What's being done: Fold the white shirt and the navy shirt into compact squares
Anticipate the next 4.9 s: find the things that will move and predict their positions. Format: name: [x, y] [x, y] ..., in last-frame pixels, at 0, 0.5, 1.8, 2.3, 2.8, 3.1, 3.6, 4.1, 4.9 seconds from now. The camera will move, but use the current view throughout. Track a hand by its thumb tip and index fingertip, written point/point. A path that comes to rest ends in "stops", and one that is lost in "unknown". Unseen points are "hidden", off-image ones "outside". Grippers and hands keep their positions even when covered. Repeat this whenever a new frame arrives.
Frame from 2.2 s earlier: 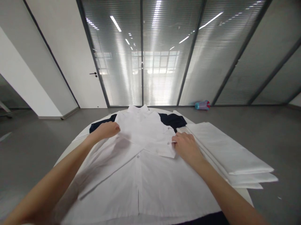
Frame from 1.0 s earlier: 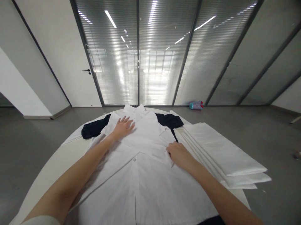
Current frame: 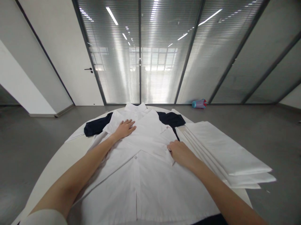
left hand: [135, 127]/[135, 122] [135, 127]/[135, 122] [135, 126]/[135, 121] [134, 127]/[135, 122] [112, 126]/[117, 121] [107, 135]/[112, 129] [102, 130]/[104, 128] [129, 145]/[134, 135] [135, 147]/[137, 135]
right hand: [172, 149]/[171, 155] [172, 149]/[171, 155] [179, 147]/[175, 151] unknown

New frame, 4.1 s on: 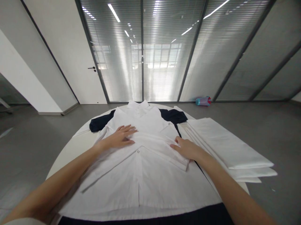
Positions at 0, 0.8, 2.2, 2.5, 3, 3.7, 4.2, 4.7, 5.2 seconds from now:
left hand: [132, 141]/[136, 131] [137, 143]/[139, 131] [133, 110]/[127, 103] [131, 112]/[132, 111] [137, 107]/[139, 106] [147, 116]/[145, 116] [147, 119]/[147, 118] [147, 118]/[145, 113] [137, 116]/[137, 113]
right hand: [172, 144]/[175, 144] [152, 152]/[152, 140] [151, 161]/[151, 146] [151, 161]/[151, 146] unknown

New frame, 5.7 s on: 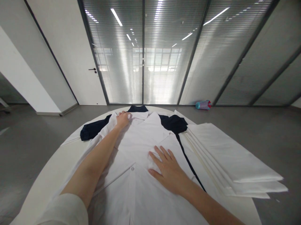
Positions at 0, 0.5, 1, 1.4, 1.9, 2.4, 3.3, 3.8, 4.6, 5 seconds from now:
white button-up shirt: [136, 162] [136, 163] [136, 163] [136, 163] [136, 162] [136, 163] [137, 166] [133, 167] [132, 172] [132, 167]
left hand: [127, 118]/[131, 115] [135, 119]/[138, 120] [143, 123]/[144, 119] [143, 124]/[144, 119] [138, 117]/[135, 112] [138, 119]/[134, 114] [139, 126]/[140, 122] [70, 191]/[75, 181] outside outside

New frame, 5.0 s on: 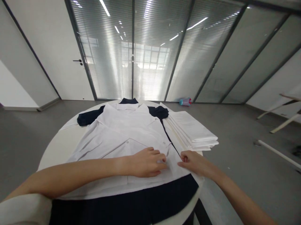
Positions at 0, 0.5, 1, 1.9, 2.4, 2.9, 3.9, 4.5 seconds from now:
white button-up shirt: [128, 141] [124, 142] [119, 144] [116, 145] [118, 142] [114, 142] [118, 142] [124, 143]
left hand: [160, 172]/[167, 168] [152, 153]/[160, 152] [131, 167]/[144, 161] [108, 185]/[118, 177] [140, 164]/[146, 149] [115, 150]/[126, 155] [101, 116]/[98, 118] [114, 110]/[110, 110]
right hand: [179, 162]/[184, 163] [156, 118]/[159, 124] [141, 107]/[144, 109] [126, 109]/[131, 105] [126, 109]/[131, 105] [123, 109]/[123, 106] [59, 176]/[65, 177] [113, 171]/[120, 175]

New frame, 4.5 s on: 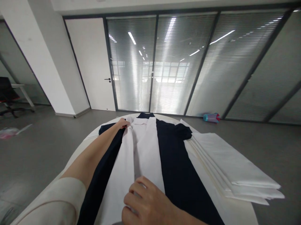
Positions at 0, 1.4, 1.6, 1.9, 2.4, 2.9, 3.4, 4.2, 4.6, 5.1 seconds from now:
white button-up shirt: [138, 164] [140, 162] [143, 160] [143, 159] [143, 160] [143, 160] [144, 160] [139, 169] stops
left hand: [131, 125]/[128, 124] [144, 121]/[144, 120] [146, 121]/[146, 121] [148, 119]/[148, 121] [149, 118]/[151, 121] [166, 145]/[165, 137] [147, 149]/[156, 147] outside [103, 207]/[128, 202] [116, 208]/[134, 199]

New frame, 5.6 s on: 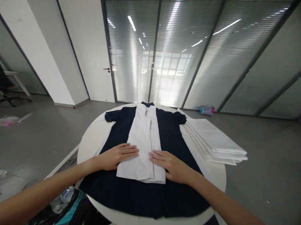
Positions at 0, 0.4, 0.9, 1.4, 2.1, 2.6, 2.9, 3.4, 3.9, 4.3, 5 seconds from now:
white button-up shirt: [144, 139] [144, 138] [145, 130] [145, 129] stops
left hand: [127, 165]/[140, 155] [130, 160]/[138, 160] [133, 138]/[126, 145] [135, 135]/[137, 128] [134, 139]/[133, 138] [134, 135]/[133, 132] [136, 130]/[135, 121] [133, 127]/[129, 123] [134, 138]/[129, 139] [133, 134]/[129, 135] [130, 137]/[131, 127]
right hand: [163, 169]/[149, 160] [161, 158]/[152, 158] [159, 134]/[158, 142] [158, 133]/[155, 139] [156, 132]/[157, 135] [157, 133]/[160, 135] [160, 129]/[159, 132] [159, 132]/[160, 135] [159, 136]/[161, 137] [159, 139]/[160, 142] [146, 139]/[147, 131]

